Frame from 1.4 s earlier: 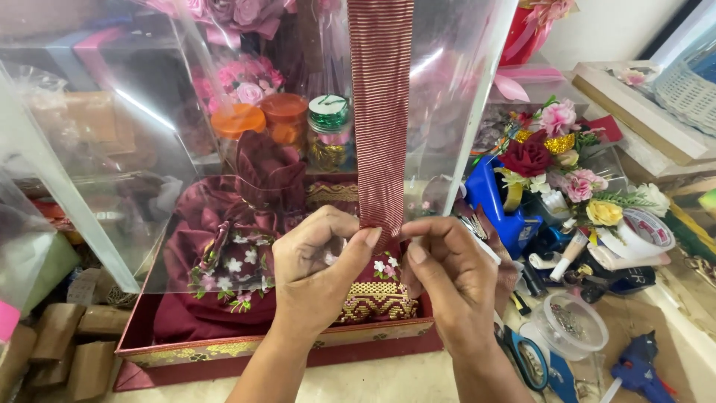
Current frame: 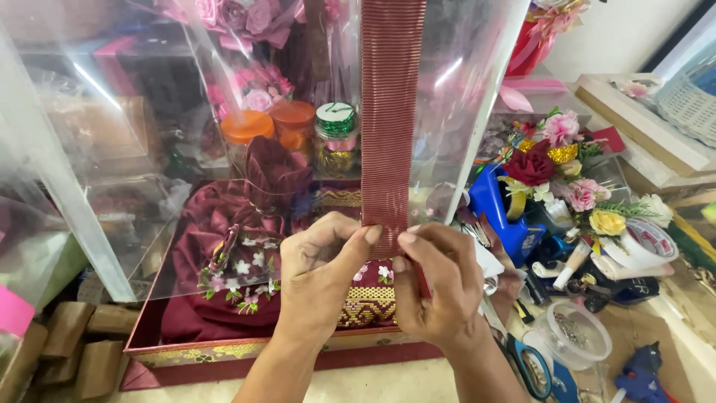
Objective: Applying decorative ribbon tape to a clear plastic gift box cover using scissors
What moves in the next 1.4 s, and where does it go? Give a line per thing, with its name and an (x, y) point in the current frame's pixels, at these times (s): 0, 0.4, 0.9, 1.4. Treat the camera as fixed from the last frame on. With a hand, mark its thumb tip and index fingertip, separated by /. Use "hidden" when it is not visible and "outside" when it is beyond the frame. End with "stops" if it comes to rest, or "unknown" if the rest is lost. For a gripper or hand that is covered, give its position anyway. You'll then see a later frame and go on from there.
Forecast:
maroon ribbed ribbon: (388, 125) (393, 119) (393, 113) (394, 109)
right hand: (406, 253)/(407, 237) (406, 248)/(394, 238) (398, 238)/(395, 237) (393, 225)/(403, 228)

